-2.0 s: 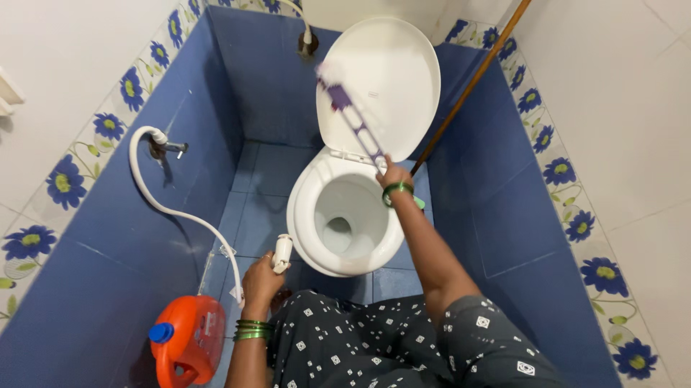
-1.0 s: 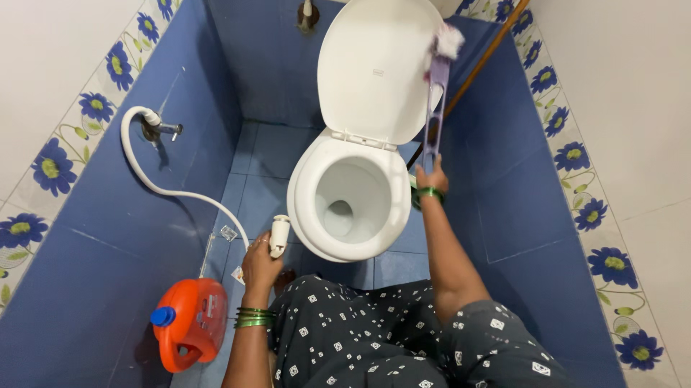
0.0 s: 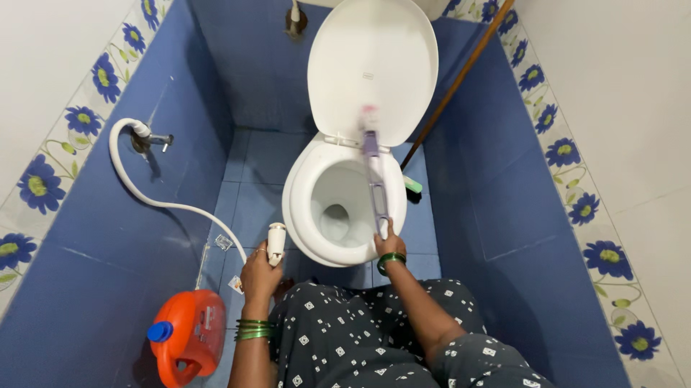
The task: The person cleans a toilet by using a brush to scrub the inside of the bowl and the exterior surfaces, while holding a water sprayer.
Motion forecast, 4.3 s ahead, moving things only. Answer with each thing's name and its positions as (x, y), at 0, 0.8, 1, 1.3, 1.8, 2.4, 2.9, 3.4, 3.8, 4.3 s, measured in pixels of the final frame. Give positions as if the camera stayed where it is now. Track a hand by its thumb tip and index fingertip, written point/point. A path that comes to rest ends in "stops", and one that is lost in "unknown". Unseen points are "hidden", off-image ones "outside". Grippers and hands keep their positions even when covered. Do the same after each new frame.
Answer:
purple toilet brush: (376, 170) (367, 160) (397, 146) (369, 164) (413, 136) (396, 109) (363, 101) (369, 68) (351, 151) (349, 96)
right hand: (375, 231)/(393, 211) (384, 221)/(398, 198) (391, 209)/(410, 191) (368, 225)/(387, 207) (391, 197)/(412, 184) (385, 177)/(405, 161) (386, 165)/(400, 142) (370, 143)/(389, 123) (378, 207)/(385, 183) (391, 150)/(393, 125)

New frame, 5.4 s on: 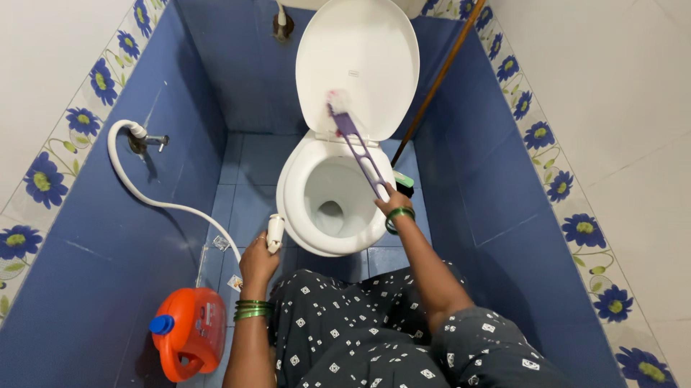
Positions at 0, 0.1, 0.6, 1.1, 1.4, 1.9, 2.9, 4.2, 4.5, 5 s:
purple toilet brush: (358, 148) (369, 159) (380, 194) (391, 196) (394, 197) (398, 201) (390, 202) (395, 203) (396, 204) (407, 197)
white water sprayer with hose: (274, 236) (274, 237) (276, 247) (304, 238) (327, 199) (342, 182) (377, 108) (351, 187) (330, 190) (284, 214)
left hand: (279, 245)/(268, 232) (281, 246)/(268, 233) (287, 257)/(274, 248) (317, 245)/(303, 240) (326, 211)/(321, 204) (341, 194)/(335, 189) (375, 119)/(367, 116) (347, 199)/(345, 190) (332, 200)/(324, 195) (297, 222)/(282, 216)
right hand: (374, 202)/(387, 182) (382, 214)/(397, 194) (397, 263)/(407, 238) (404, 257)/(399, 235) (402, 261)/(393, 240) (400, 264)/(391, 241) (397, 265)/(389, 246) (399, 262)/(394, 251) (399, 262)/(395, 251) (403, 259)/(401, 243)

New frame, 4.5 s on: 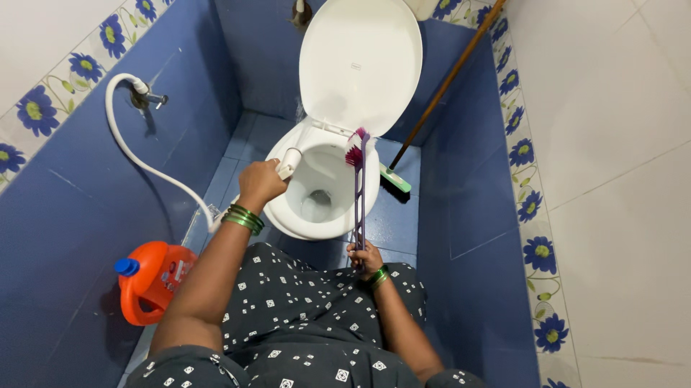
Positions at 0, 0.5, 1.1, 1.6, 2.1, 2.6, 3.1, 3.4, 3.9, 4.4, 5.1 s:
purple toilet brush: (360, 196) (371, 191) (457, 132) (442, 98) (426, 101) (426, 103) (433, 120) (426, 136) (396, 195) (449, 122) (440, 98)
white water sprayer with hose: (286, 166) (240, 182) (196, 194) (205, 197) (205, 201) (206, 201) (248, 173) (262, 171) (234, 188) (236, 177) (255, 163)
left hand: (286, 176)/(280, 170) (250, 191)/(238, 183) (209, 200)/(195, 196) (218, 205)/(204, 203) (216, 207)/(202, 203) (217, 208)/(203, 204) (255, 187)/(242, 178) (266, 185)/(255, 174) (243, 200)/(231, 193) (245, 188)/(233, 184) (263, 174)/(250, 164)
right hand: (351, 254)/(350, 242) (355, 250)/(357, 235) (431, 205)/(455, 191) (433, 157)/(443, 168) (432, 149)/(446, 156) (436, 159)/(453, 160) (438, 183)/(457, 185) (427, 200)/(445, 204) (406, 258)/(420, 260) (443, 177)/(460, 182) (458, 148)/(476, 141)

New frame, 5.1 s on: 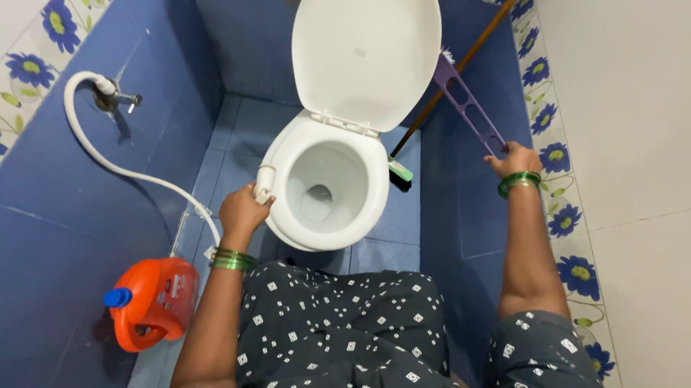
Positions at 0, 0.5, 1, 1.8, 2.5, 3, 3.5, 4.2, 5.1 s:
purple toilet brush: (466, 102) (434, 155) (404, 185) (376, 209) (345, 194) (386, 201) (372, 200) (308, 230) (343, 164)
white water sprayer with hose: (263, 186) (277, 194) (230, 238) (215, 232) (232, 239) (233, 243) (248, 252) (223, 232) (228, 230)
white toilet lid: (366, 52) (337, 131) (314, 192) stops
left hand: (274, 199)/(257, 187) (278, 209)/(268, 197) (236, 251)/(223, 244) (227, 233)/(213, 233) (243, 243)/(228, 240) (248, 250)/(228, 248) (266, 259)/(243, 257) (240, 237)/(219, 238) (238, 236)/(222, 236)
right hand: (486, 160)/(505, 151) (462, 229)/(483, 221) (430, 253)/(448, 238) (404, 276)/(419, 252) (377, 261)/(391, 239) (373, 272)/(391, 256) (367, 282)/(382, 263) (355, 296)/(366, 268) (351, 230)/(365, 211)

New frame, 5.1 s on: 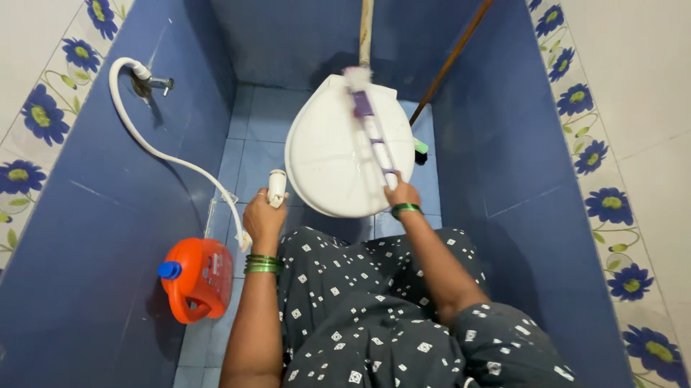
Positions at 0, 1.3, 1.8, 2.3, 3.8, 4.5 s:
purple toilet brush: (371, 127) (344, 183) (406, 150) (357, 176) (440, 223) (419, 185)
right hand: (383, 189)/(395, 171) (377, 253)/(388, 228) (397, 213)/(416, 197) (391, 241)/(401, 217) (509, 275)/(509, 247) (473, 236)/(474, 210)

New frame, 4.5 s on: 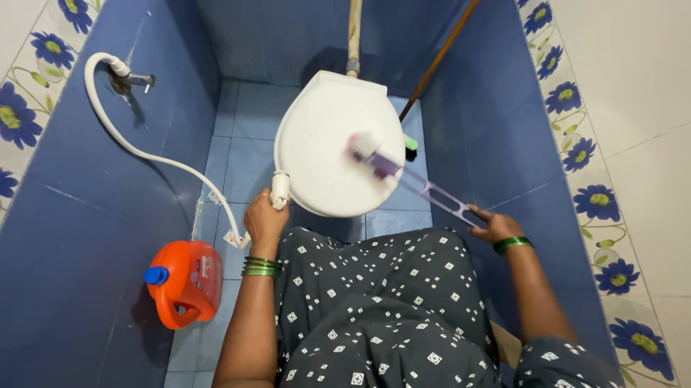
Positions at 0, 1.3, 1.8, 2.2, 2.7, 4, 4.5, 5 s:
purple toilet brush: (412, 181) (328, 145) (416, 164) (341, 151) (414, 163) (357, 164) (333, 149) (386, 121)
right hand: (466, 231)/(467, 205) (381, 191)/(381, 168) (460, 215)/(464, 188) (400, 197)/(397, 174) (462, 215)/(468, 192) (410, 206)/(417, 184) (359, 210)/(372, 186) (379, 170)/(398, 152)

